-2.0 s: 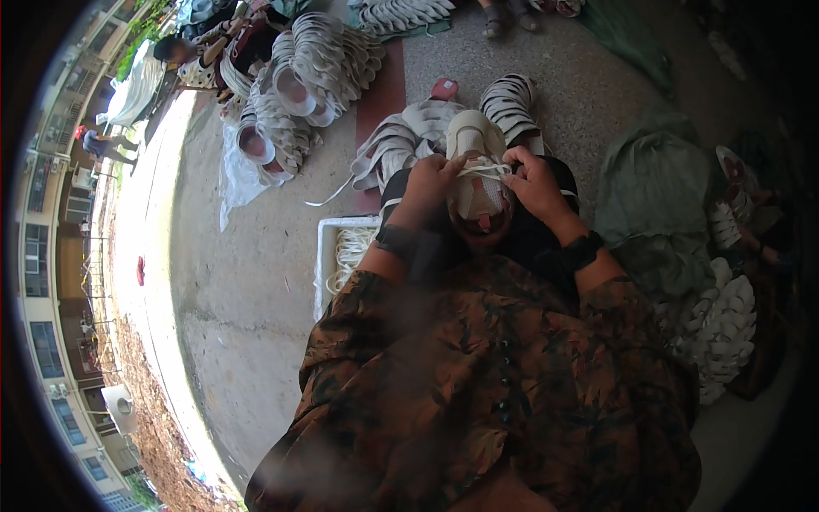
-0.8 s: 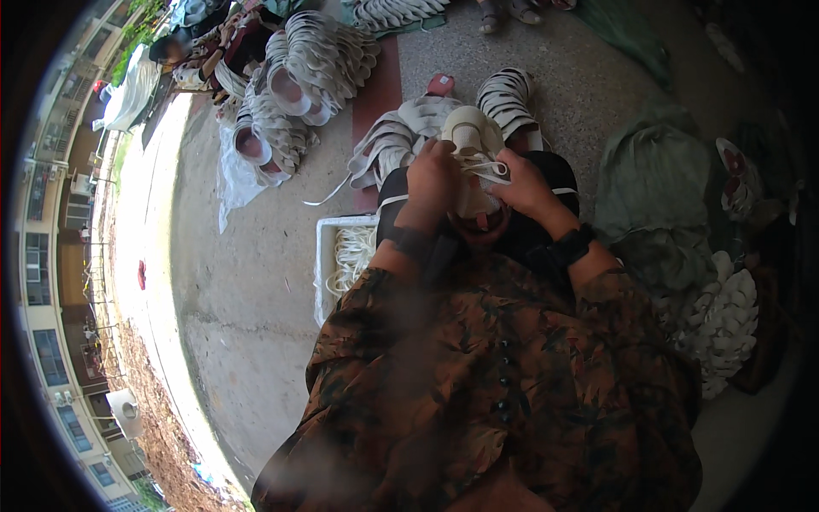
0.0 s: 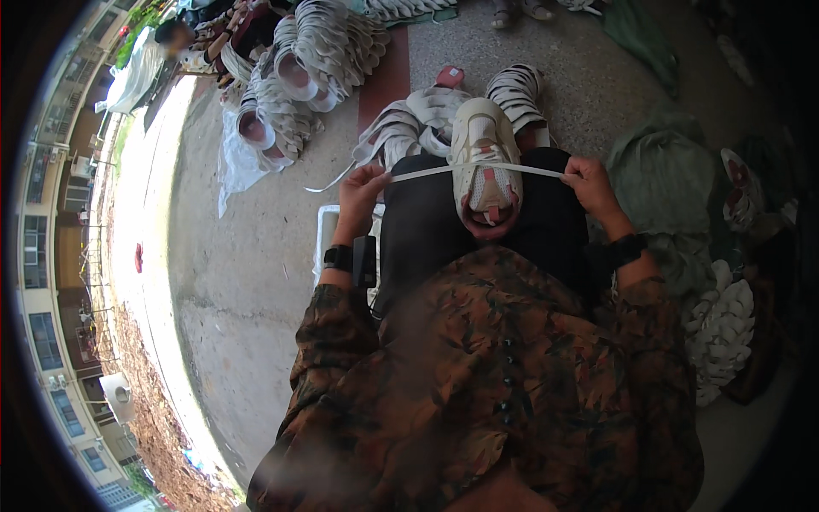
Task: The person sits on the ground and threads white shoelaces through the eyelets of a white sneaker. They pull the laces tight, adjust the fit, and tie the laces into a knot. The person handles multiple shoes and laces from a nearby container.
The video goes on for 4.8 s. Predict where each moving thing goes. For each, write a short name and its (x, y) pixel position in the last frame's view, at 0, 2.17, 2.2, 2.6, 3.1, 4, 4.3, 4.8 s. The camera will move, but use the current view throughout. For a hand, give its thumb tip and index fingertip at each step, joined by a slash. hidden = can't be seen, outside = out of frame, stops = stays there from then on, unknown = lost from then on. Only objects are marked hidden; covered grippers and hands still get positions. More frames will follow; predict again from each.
left hand: (392, 177)/(390, 175) (393, 183)/(393, 182) (383, 187)/(383, 186) (297, 274)/(297, 276) (357, 248)/(352, 256) (457, 162)/(456, 164) (454, 151)/(453, 159) (458, 156)/(451, 160)
right hand: (558, 176)/(565, 177) (543, 167)/(539, 161) (554, 164)/(552, 160) (674, 221)/(672, 221) (615, 211)/(616, 213) (507, 156)/(513, 157) (502, 149)/(507, 152) (506, 163)/(509, 157)

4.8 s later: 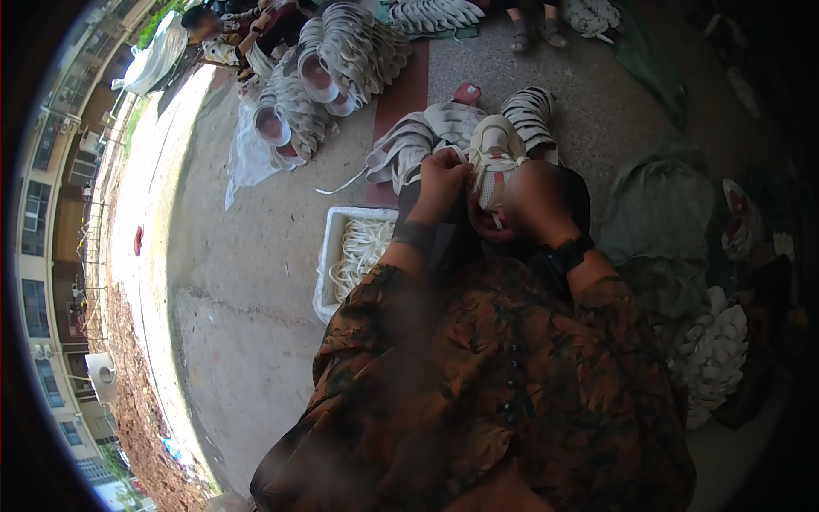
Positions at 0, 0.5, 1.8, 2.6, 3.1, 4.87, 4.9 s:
left hand: (472, 167)/(466, 171) (478, 169)/(467, 173) (497, 182)/(496, 178) (490, 190)/(491, 185) (492, 176)/(500, 156) (468, 184)/(463, 182) (468, 184)/(461, 181)
right hand: (517, 178)/(520, 173) (498, 176)/(499, 173) (516, 180)/(518, 176) (506, 179)/(499, 175) (513, 165)/(509, 163) stops

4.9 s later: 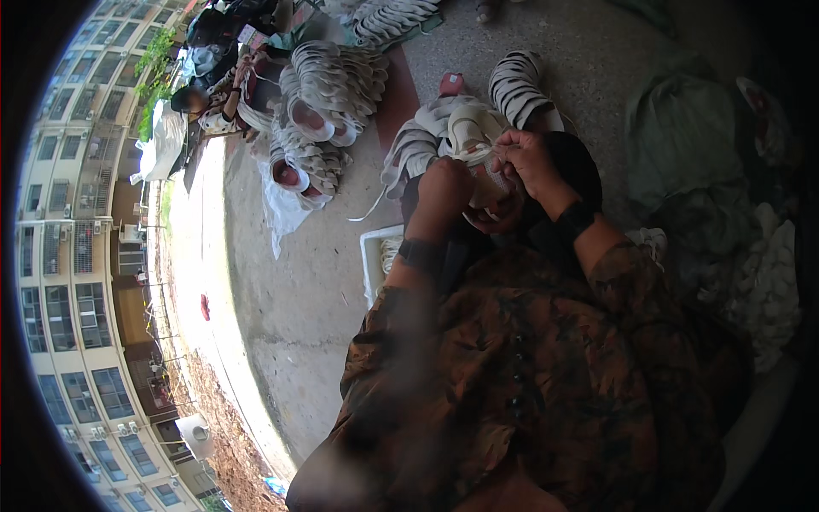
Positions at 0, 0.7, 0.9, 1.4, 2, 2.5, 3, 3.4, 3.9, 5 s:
white sneaker with pink lining: (484, 168) (489, 166) (494, 164) (502, 161) stops
left hand: (466, 179)/(460, 179) (477, 175)/(474, 172) (482, 172)/(480, 168) (483, 170)/(481, 169) (481, 174)/(479, 166) (485, 177)/(486, 173) (480, 180)/(482, 175) (481, 180)/(483, 176) (482, 183)/(482, 180) (474, 177)/(473, 173)
right hand: (495, 147)/(494, 148) (493, 156)/(490, 159) (492, 158)/(492, 163) (495, 158)/(494, 162) (499, 157)/(503, 161) (503, 150)/(503, 146) (500, 163)/(500, 168) (501, 161)/(502, 160) (491, 168)/(495, 165) (498, 171)/(494, 166)

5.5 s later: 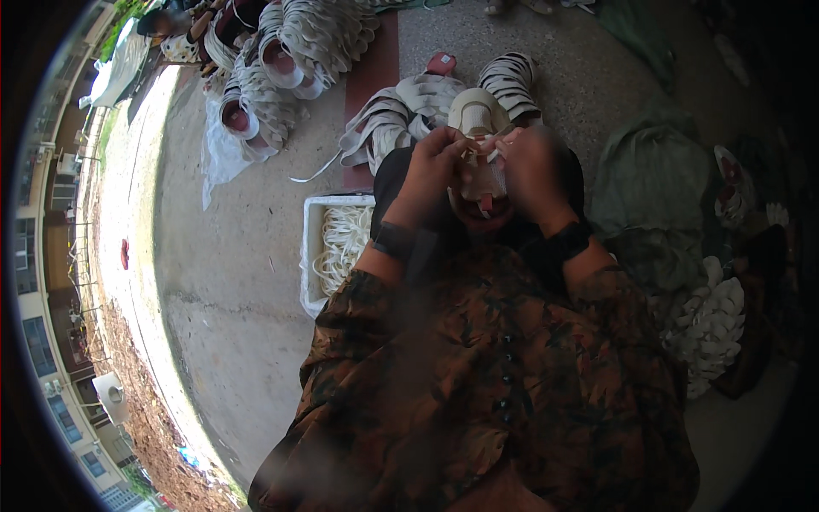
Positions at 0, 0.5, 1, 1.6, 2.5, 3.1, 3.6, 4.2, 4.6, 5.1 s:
left hand: (463, 145)/(467, 150) (290, 208)/(291, 213) (452, 149)/(447, 149) (464, 153)/(460, 155) (453, 153)/(446, 150) (411, 175)/(399, 161) (465, 156)/(458, 139) (439, 151)/(436, 143) (412, 172)/(410, 171) (469, 149)/(464, 137)
right hand: (498, 143)/(500, 149) (642, 186)/(644, 187) (510, 147)/(509, 142) (506, 140)/(498, 143) (508, 154)/(513, 155) (566, 170)/(569, 157) (497, 171)/(503, 142) (519, 149)/(515, 146) (547, 172)/(550, 169) (504, 158)/(508, 143)

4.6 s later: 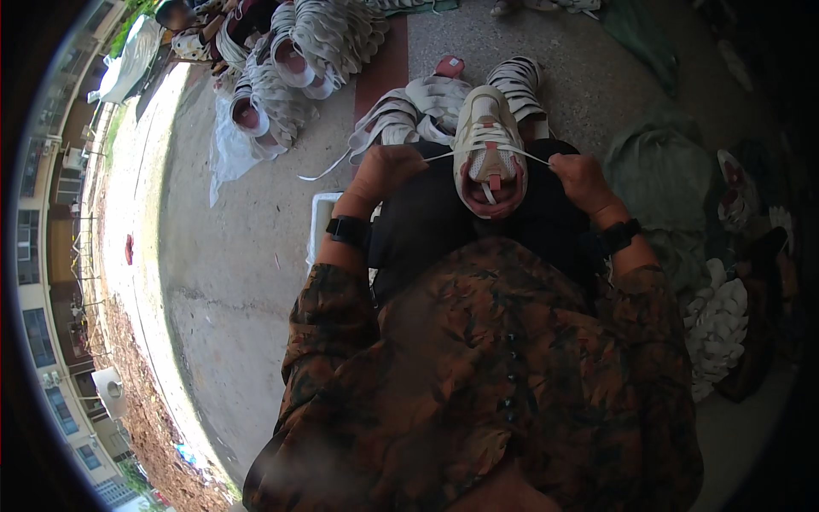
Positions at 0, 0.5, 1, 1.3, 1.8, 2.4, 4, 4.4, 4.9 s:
left hand: (421, 166)/(420, 165) (477, 144)/(472, 132) (470, 161)/(477, 149) (474, 156)/(475, 150) (479, 144)/(471, 144) (460, 160)/(455, 160) (440, 193)/(436, 196) (457, 157)/(449, 165) (455, 154)/(452, 158)
right hand: (552, 167)/(554, 165) (511, 154)/(514, 139) (510, 154)/(510, 139) (504, 152)/(514, 148) (503, 142)/(501, 136) (519, 158)/(499, 147) (543, 186)/(552, 188) (518, 149)/(526, 155) (511, 147)/(515, 146)

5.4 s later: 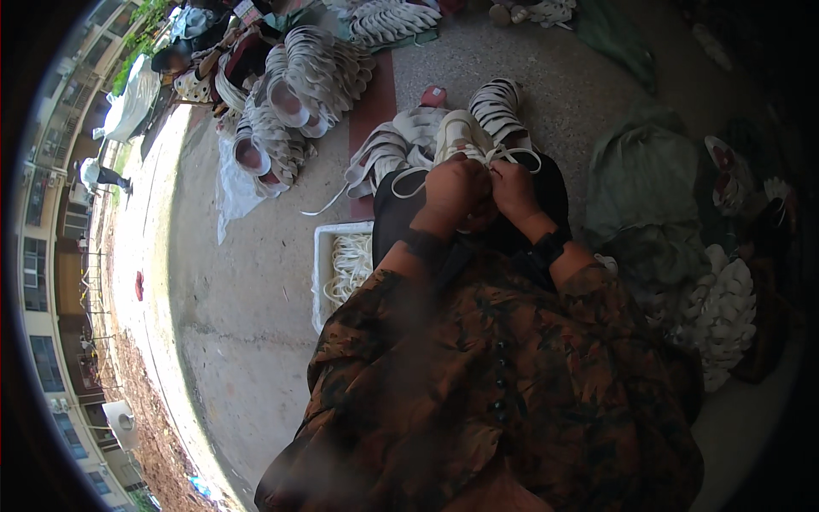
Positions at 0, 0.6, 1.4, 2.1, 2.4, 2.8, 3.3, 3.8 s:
white shoelace: (473, 156) (450, 155) (464, 154) (475, 173) (484, 165) (465, 174) stops
left hand: (479, 175)/(473, 175) (434, 195)/(431, 200) (453, 178)/(448, 180) (455, 179)/(447, 179) (472, 181)/(463, 179) (347, 220)/(347, 219) (343, 234)/(341, 232) (465, 198)/(464, 209)
right hand: (489, 169)/(491, 172) (459, 176)/(461, 168) (464, 179)/(461, 177) (536, 217)/(535, 217) (500, 187)/(502, 194) (595, 174)/(596, 183) (597, 165)/(598, 167) (495, 171)/(500, 173)

